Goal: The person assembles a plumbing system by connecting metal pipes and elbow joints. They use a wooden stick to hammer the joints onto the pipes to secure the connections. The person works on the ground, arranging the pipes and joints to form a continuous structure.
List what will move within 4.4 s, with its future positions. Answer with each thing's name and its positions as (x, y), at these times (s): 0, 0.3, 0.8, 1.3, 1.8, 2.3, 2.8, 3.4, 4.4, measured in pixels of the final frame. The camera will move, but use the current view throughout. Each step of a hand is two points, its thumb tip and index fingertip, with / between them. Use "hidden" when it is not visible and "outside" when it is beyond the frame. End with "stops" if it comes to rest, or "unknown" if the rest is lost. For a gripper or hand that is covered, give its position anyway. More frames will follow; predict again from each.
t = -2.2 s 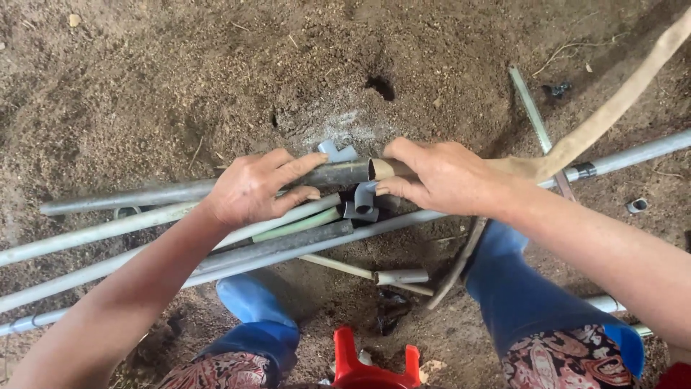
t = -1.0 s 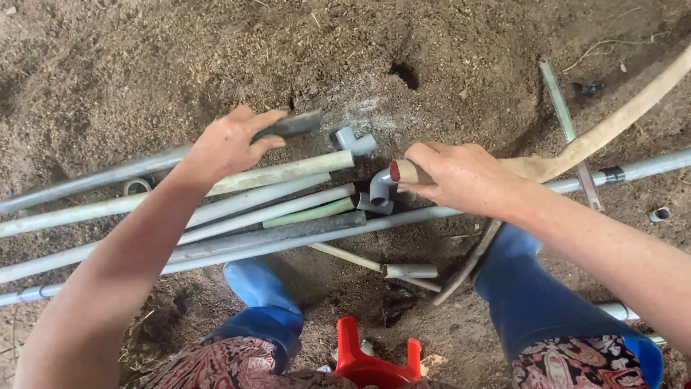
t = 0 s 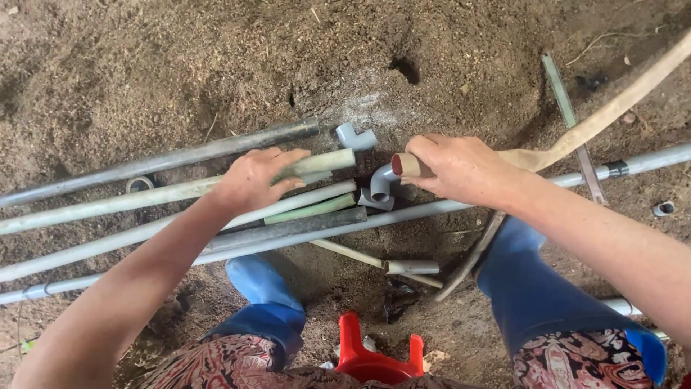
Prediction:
long thick pale green pipe: (162, 194) (185, 194) (194, 206) (194, 206) (197, 208) (199, 210) (203, 201) (196, 201) (196, 200)
beige hose with red lining: (583, 132) (582, 135) (589, 137) (589, 137) (593, 145) (596, 144) (590, 131) (549, 114) (604, 138)
left hand: (301, 181)/(304, 152) (325, 186)/(336, 149) (342, 198)/(351, 163) (340, 206)/(349, 170) (341, 204)/(349, 169) (341, 208)/(352, 174) (342, 214)/(355, 179) (341, 212)/(351, 180) (332, 210)/(345, 171)
right hand: (412, 175)/(416, 160) (417, 172)/(420, 158) (422, 177)/(422, 166) (426, 178)/(419, 166) (431, 183)/(425, 169) (430, 185)/(421, 176) (427, 197)/(420, 194) (409, 208)/(415, 184) (407, 193)/(406, 188)

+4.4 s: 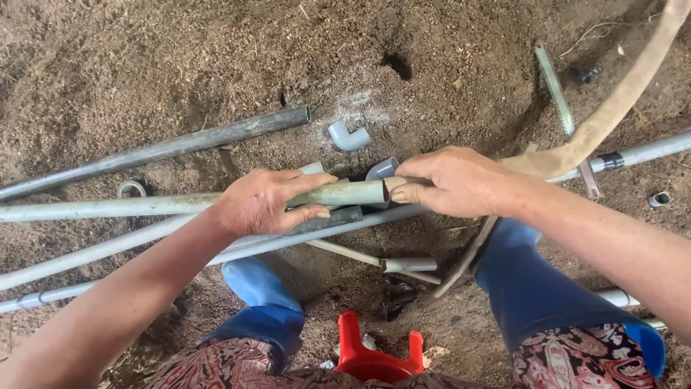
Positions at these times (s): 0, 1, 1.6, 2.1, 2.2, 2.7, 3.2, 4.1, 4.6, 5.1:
long thick pale green pipe: (186, 204) (155, 174) (148, 167) stops
medium-length off-white pipe: hidden (248, 213) (248, 213) (266, 221) (271, 218) (259, 211) (244, 196) (237, 198) (229, 193) (222, 178)
beige hose with red lining: (588, 135) (570, 137) (563, 138) (566, 135) (569, 133) (573, 128) (573, 135) (566, 128) (533, 111) (514, 102)
left hand: (324, 212)/(337, 172) (298, 160)/(295, 142) (304, 198)/(296, 193) (343, 204)/(347, 180) (341, 203)/(345, 180) (344, 196)/(351, 174) (356, 194)/(371, 167) (366, 201)/(368, 156) (350, 184)/(353, 144) (324, 174)/(334, 135)
right hand: (399, 192)/(398, 188) (394, 189)/(402, 178) (393, 190)/(402, 178) (397, 185)/(405, 173) (395, 187)/(404, 172) (397, 185)/(401, 168) (392, 192)/(402, 176) (385, 193)/(385, 167) (597, 46)/(673, 26) (560, 57)/(588, 49)

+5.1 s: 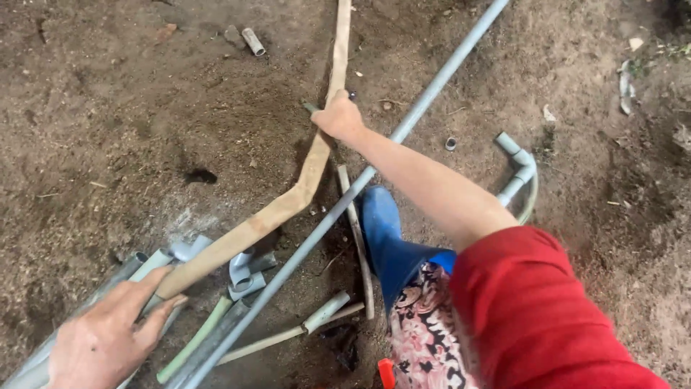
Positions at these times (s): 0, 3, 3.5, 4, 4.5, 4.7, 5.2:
medium-length off-white pipe: (43, 373) hidden (180, 330) stops
beige hose with red lining: (317, 157) (300, 88) (316, 124) (307, 131) (305, 128) (299, 126) (320, 116)
right hand: (321, 118)/(336, 105) (258, 138)/(259, 135) (303, 186)/(293, 176) (303, 185)/(291, 176) (315, 182)/(276, 161) (312, 173)/(282, 154) (339, 165)/(298, 148)

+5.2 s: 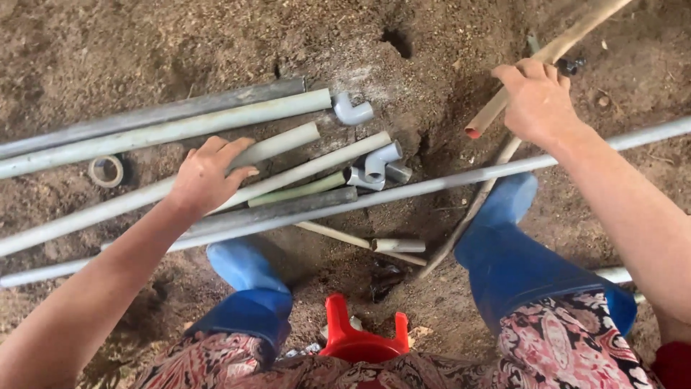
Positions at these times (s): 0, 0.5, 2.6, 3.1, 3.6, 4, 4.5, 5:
curved wooden stick: (484, 192) (490, 187) hidden (655, 44) (620, 53) stops
thin straight beige rod: (351, 239) (351, 239) (351, 239) (351, 239) (351, 239) (342, 244) (421, 297) outside
short gray pipe offcut: (398, 245) (398, 245) (398, 245) (398, 245) (398, 245) (393, 246) (541, 272) outside
right hand: (530, 113)/(495, 70) (559, 120)/(552, 118) outside (568, 105)/(554, 91) (458, 274)/(460, 257) (391, 255)/(386, 239) (484, 301)/(493, 308) outside

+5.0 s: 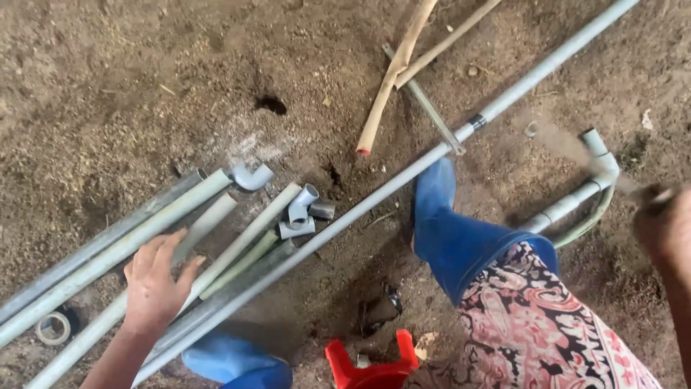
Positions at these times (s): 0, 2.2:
thin straight beige rod: (610, 178) (405, 110)
short gray pipe offcut: (653, 198) (420, 169)
left hand: (201, 264)/(184, 233) (149, 245)/(119, 209)

